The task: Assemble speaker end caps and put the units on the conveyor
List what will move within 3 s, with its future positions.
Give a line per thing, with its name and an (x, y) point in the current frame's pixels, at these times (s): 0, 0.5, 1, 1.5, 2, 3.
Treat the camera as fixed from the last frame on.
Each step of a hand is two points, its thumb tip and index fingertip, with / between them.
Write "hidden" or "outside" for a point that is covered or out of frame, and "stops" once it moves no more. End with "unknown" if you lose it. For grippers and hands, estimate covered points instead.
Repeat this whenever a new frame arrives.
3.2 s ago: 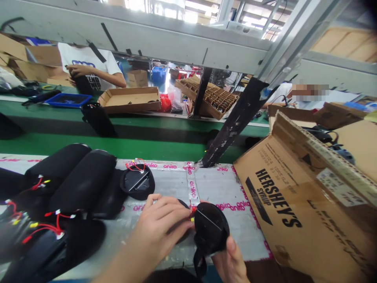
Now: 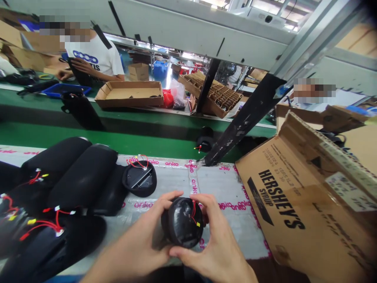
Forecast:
left hand: (183, 243)/(185, 201) (169, 210)/(180, 198) (167, 208)/(181, 197) (159, 213)/(167, 209) (169, 207)/(181, 199) (183, 195)/(198, 204)
right hand: (168, 253)/(189, 200) (197, 227)/(197, 193) (193, 211)/(193, 205) (197, 213)/(193, 211) (198, 218)/(195, 211) (199, 226)/(195, 213)

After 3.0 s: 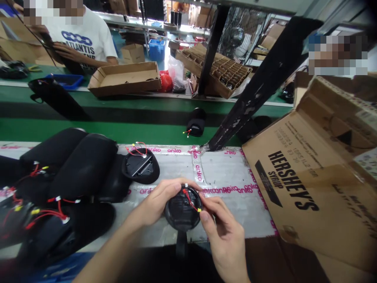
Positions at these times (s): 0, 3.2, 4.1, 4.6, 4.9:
black cylindrical speaker body: (181, 212) (134, 104) stops
black end cap with strap: (183, 208) (129, 86) stops
black cylindrical speaker body: (196, 122) (179, 123) (185, 196) (181, 209) (185, 211)
right hand: (203, 212)/(198, 199) (173, 116)/(178, 111) (210, 206)/(217, 174) (193, 218)/(190, 186) (206, 214)/(197, 194)

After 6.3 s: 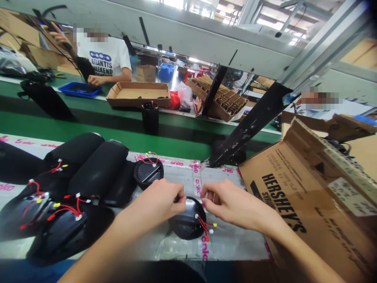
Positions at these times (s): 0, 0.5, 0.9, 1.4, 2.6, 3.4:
left hand: (180, 200)/(180, 208) (186, 199)/(184, 208) (191, 199)/(187, 210) (181, 250)/(181, 196) (190, 229)/(188, 195) (183, 238)/(182, 222)
right hand: (206, 204)/(209, 210) (204, 216)/(215, 228) (203, 207)/(217, 226) (193, 248)/(199, 209) (209, 235)/(206, 239) (195, 236)/(191, 239)

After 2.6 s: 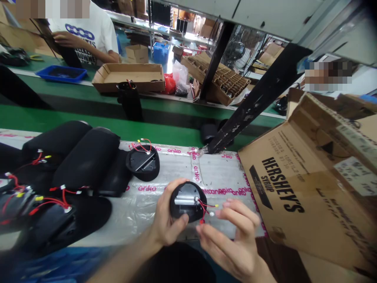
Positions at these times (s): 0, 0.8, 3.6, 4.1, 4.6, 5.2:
black end cap with strap: hidden hidden hidden outside (295, 180) (214, 203)
left hand: (188, 215)/(184, 182) (181, 224)/(178, 209) unknown
right hand: (206, 219)/(203, 225) (192, 222)/(189, 224) outside outside unknown

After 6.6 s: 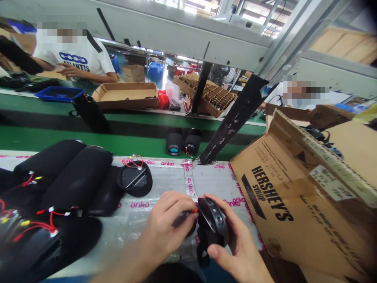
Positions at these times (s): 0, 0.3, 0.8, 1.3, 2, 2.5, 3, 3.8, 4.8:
black cylindrical speaker body: (184, 218) (182, 216) (184, 217) (176, 216) (177, 221) (178, 222) (176, 233) (164, 231) (176, 222)
black end cap with strap: (213, 223) (211, 224) (214, 231) (193, 227) (180, 217) (180, 218) (178, 257) (166, 225) (179, 218)
left hand: (192, 211)/(196, 212) (188, 213)/(195, 217) (191, 217)/(198, 216) (178, 213)/(186, 212) (169, 204)/(182, 195) (171, 247)/(172, 196) (161, 266)/(174, 224) (158, 211)/(178, 206) (172, 202)/(186, 197)
right hand: (210, 251)/(207, 199) (212, 241)/(204, 200) (206, 257)/(206, 202) (191, 253)/(199, 201) (193, 221)/(195, 204) (194, 218)/(191, 202) (197, 258)/(197, 239) (182, 231)/(180, 213) (195, 219)/(196, 213)

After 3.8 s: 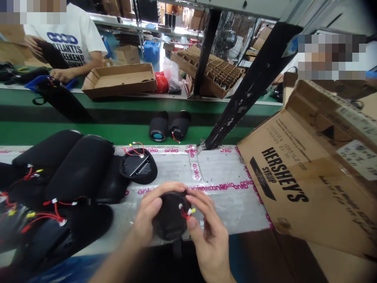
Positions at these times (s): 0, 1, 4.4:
black cylindrical speaker body: (171, 219) (184, 209) (180, 107)
black end cap with strap: (173, 214) (186, 205) (183, 91)
black cylindrical speaker body: (180, 125) (180, 125) (169, 234)
left hand: (164, 198)/(184, 192) (177, 189)/(192, 182) (176, 242)/(167, 192)
right hand: (190, 216)/(187, 200) (203, 204)/(204, 198) (193, 235)/(180, 189)

